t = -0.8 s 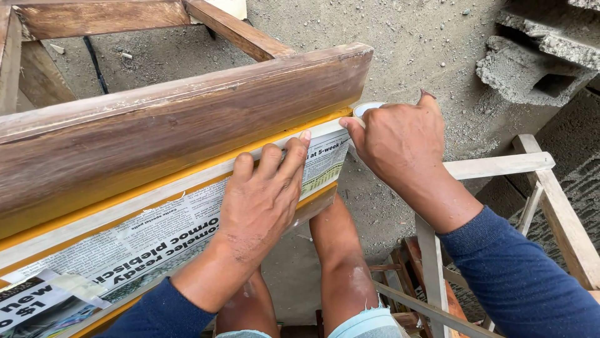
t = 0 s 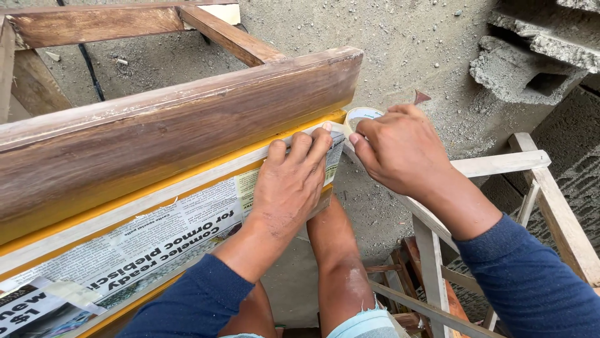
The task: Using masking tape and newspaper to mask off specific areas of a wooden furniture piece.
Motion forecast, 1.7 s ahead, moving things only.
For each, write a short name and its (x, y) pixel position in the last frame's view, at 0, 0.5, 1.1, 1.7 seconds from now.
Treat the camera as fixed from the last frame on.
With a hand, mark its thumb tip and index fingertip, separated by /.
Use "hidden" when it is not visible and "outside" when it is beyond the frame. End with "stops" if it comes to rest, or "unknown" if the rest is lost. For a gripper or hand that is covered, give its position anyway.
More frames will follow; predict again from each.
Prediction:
roll of masking tape: (364, 122) (388, 118) (380, 106) (367, 103)
left hand: (315, 173)/(311, 141) (319, 174)/(324, 130) (320, 174)/(329, 125) (325, 170)/(339, 126)
right hand: (352, 137)/(369, 140) (366, 129)/(382, 132) (357, 118)/(372, 119) (353, 113)/(366, 114)

